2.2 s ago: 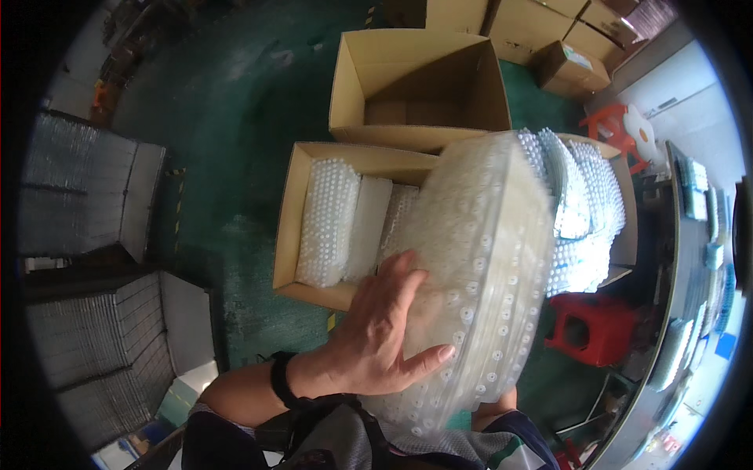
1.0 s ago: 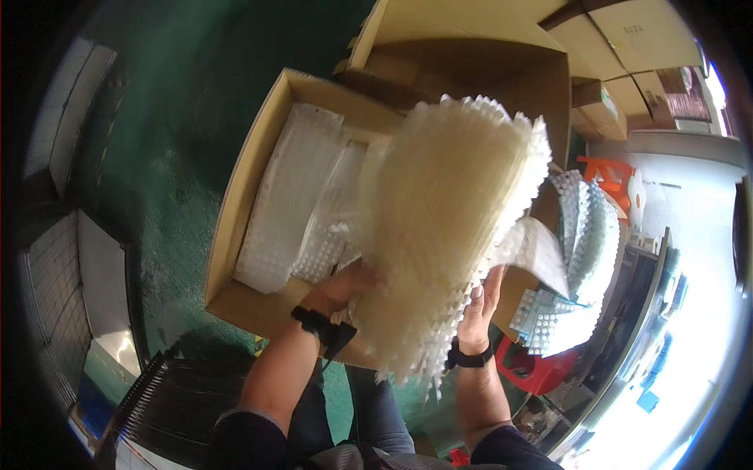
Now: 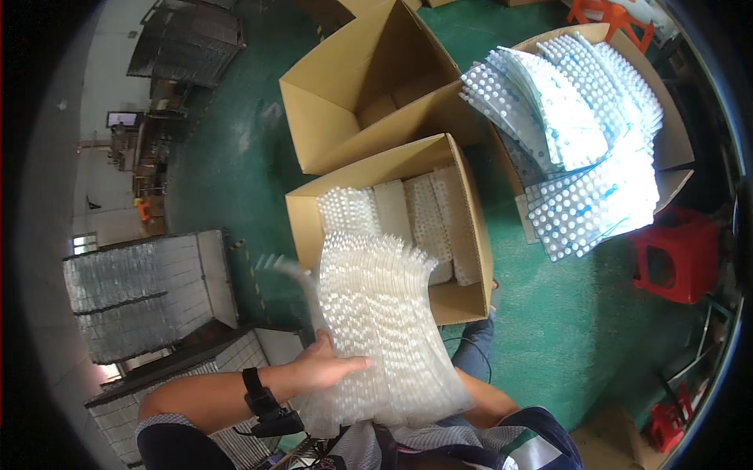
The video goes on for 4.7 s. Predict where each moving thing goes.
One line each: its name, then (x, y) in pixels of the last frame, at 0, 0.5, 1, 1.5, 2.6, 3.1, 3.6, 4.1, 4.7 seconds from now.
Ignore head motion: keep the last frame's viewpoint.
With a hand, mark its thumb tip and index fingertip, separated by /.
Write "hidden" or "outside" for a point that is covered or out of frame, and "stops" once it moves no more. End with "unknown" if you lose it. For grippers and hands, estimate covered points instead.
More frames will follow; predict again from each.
thick stack of translucent dotted sheets: (376, 335) (396, 297) (316, 226) (336, 220) (368, 235) (370, 227) (377, 232) (363, 225) (374, 231)
left hand: (364, 360)/(340, 329) (391, 334)/(347, 281) (383, 233)/(398, 222) (392, 229)/(404, 224) (394, 257)/(407, 260) (378, 254)/(356, 244) (390, 234)/(362, 215) (389, 253)/(369, 234) (386, 268)/(371, 247)
right hand: (445, 305)/(417, 299) (486, 284)/(458, 267) (388, 249)/(410, 200) (405, 265)/(427, 221) (389, 256)/(399, 218) (378, 255)/(408, 234) (407, 249)/(414, 261) (379, 214)/(404, 202) (390, 255)/(413, 253)

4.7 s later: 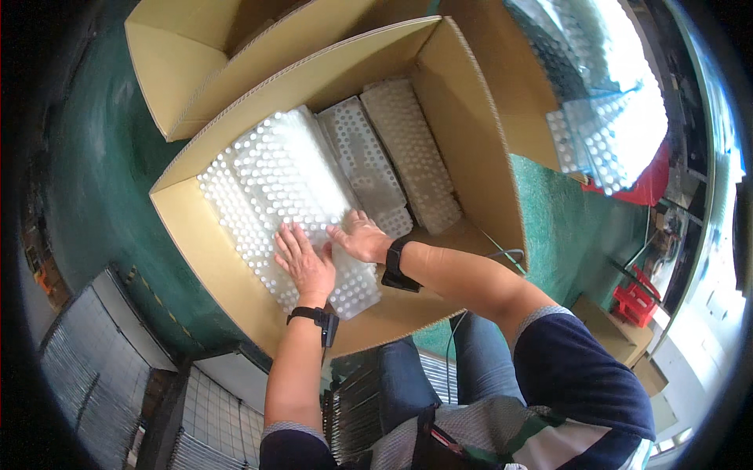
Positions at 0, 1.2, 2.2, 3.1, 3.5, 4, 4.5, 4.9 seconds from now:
thick stack of translucent dotted sheets: (304, 206) (363, 426) hidden hidden hidden hidden hidden hidden
thin stack of clear dotted sheets: hidden hidden (449, 448) (468, 402) (466, 418) (471, 398) (455, 398) (463, 398)
clear sheet with white dots: hidden hidden outside (435, 438) (465, 421) hidden hidden hidden
clear sheet with white dots: hidden hidden outside outside outside (382, 455) (441, 447) (453, 439)
clear sheet with white dots: hidden hidden outside outside outside outside (443, 459) (457, 449)
left hand: (322, 248)/(290, 228) (481, 446)/(462, 440) (488, 437)/(486, 425) (467, 408)/(456, 398) (466, 405)/(455, 399) (473, 390)/(465, 382) (448, 406)/(442, 392) (464, 411)/(454, 397)
right hand: (326, 231)/(350, 215) (468, 401)/(467, 390) outside (428, 422)/(423, 432) (448, 443)/(438, 444) (377, 456)/(363, 462) (444, 421)/(424, 434) (430, 424)/(436, 430)

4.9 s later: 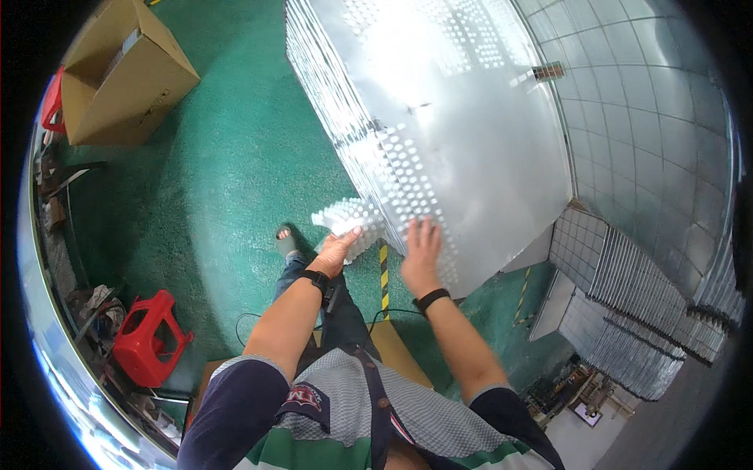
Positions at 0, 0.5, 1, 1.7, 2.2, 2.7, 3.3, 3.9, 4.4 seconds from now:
thin stack of clear dotted sheets: (349, 226) (321, 200) (272, 119) (292, 91) (279, 60) (248, 74) (286, 91) (296, 76) (290, 67)
clear sheet with white dots: (365, 23) (365, 23) (365, 23) (339, 13) (276, 37) hidden hidden hidden hidden
clear sheet with white dots: hidden hidden (416, 11) (346, 24) (279, 50) hidden hidden hidden hidden
clear sheet with white dots: (453, 35) (453, 35) (453, 35) (453, 35) (453, 35) (451, 27) (346, 36) (300, 74) hidden
clear sheet with white dots: (485, 33) (485, 33) (485, 33) (485, 33) (485, 33) (481, 16) (371, 37) (303, 80) hidden
left hand: (358, 230)/(359, 227) (303, 190)/(325, 191) (263, 118)/(272, 118) (257, 83)/(289, 96) (245, 74)/(274, 86) (207, 77)/(236, 82) (255, 76)/(276, 95) (255, 75)/(281, 98) (251, 53)/(277, 69)
right hand: (406, 253)/(411, 223) (341, 209)/(367, 184) (403, 41)/(418, 36) (325, 76)/(355, 45) (316, 78)/(326, 47) (467, 24)/(487, 20) (336, 62)/(373, 39) (289, 100)/(297, 67) (315, 48)/(311, 62)

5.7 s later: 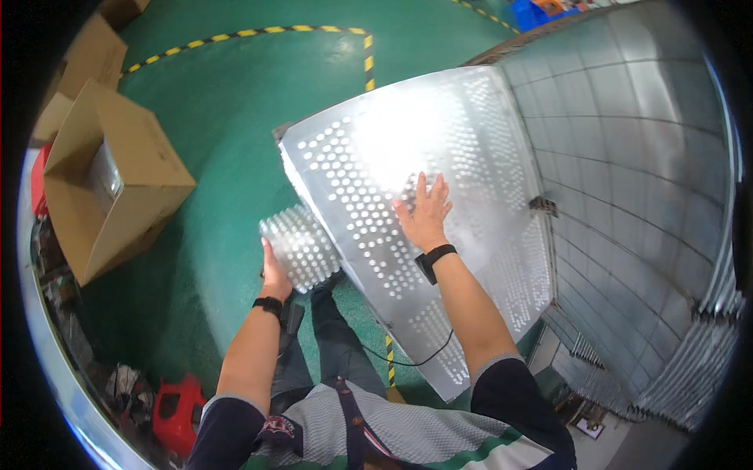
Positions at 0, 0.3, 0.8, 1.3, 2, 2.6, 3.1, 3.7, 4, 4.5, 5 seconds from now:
thin stack of clear dotted sheets: (300, 247) (300, 244) (311, 245) (289, 251) (299, 246) (291, 278) (291, 300) (310, 300) (310, 293) (295, 306) (284, 305)
clear sheet with white dots: (359, 206) (349, 210) (311, 245) hidden hidden hidden hidden hidden hidden hidden hidden
clear sheet with white dots: (412, 176) (354, 211) (311, 245) hidden hidden hidden hidden hidden hidden hidden hidden
clear sheet with white dots: (465, 147) (465, 147) (465, 147) (459, 143) (342, 212) (286, 283) hidden hidden hidden hidden hidden
clear sheet with white dots: (500, 139) (500, 139) (500, 139) (494, 126) (346, 213) (286, 283) hidden hidden hidden hidden hidden
clear sheet with white dots: (438, 341) (438, 341) (438, 341) (438, 341) (438, 341) (438, 341) (438, 341) (375, 290) (348, 290) (296, 305) hidden
clear sheet with white dots: hidden (484, 315) (484, 315) (484, 315) (484, 315) (484, 315) (453, 251) (387, 274) (363, 276) (297, 294) hidden
clear sheet with white dots: (518, 294) (518, 294) (518, 294) (518, 294) (518, 294) (518, 294) (518, 294) (518, 294) (518, 294) (518, 294) (491, 226)
clear sheet with white dots: (539, 270) (539, 270) (539, 270) (539, 270) (539, 270) (539, 270) (539, 270) (539, 270) (539, 270) (539, 270) (526, 192)
left hand: (261, 239)/(288, 236) (261, 239)/(284, 237) (262, 243)/(287, 240) (249, 247)/(273, 240) (258, 242)/(286, 239) (251, 270)/(278, 259) (249, 294)/(277, 283) (275, 296)/(303, 285) (283, 289)/(302, 286) (256, 296)/(283, 287) (251, 300)/(274, 291)
right hand: (395, 206)/(421, 178) (328, 256)/(359, 218) (312, 291)/(317, 253) (475, 145)/(498, 136) (320, 262)/(353, 226) (302, 308)/(320, 272) (402, 295)/(425, 270) (351, 334)/(384, 306) (341, 344)/(341, 316) (319, 363)/(339, 329) (507, 211)/(531, 203)

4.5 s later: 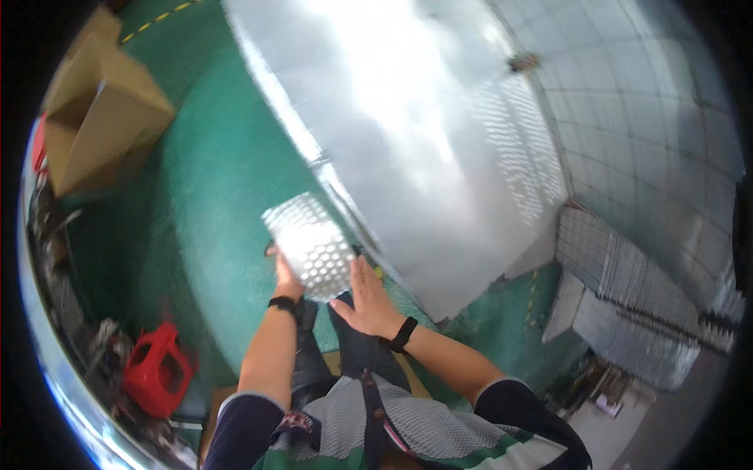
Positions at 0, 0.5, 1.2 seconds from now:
clear sheet with white dots: (508, 153) (499, 162) (383, 221)
clear sheet with white dots: (537, 139) (528, 129) (387, 223)
left hand: (270, 243)/(297, 235) (264, 249)/(287, 240) (286, 250)/(310, 240)
right hand: (339, 298)/(357, 257) (507, 139)/(529, 132) (345, 258)/(394, 234)

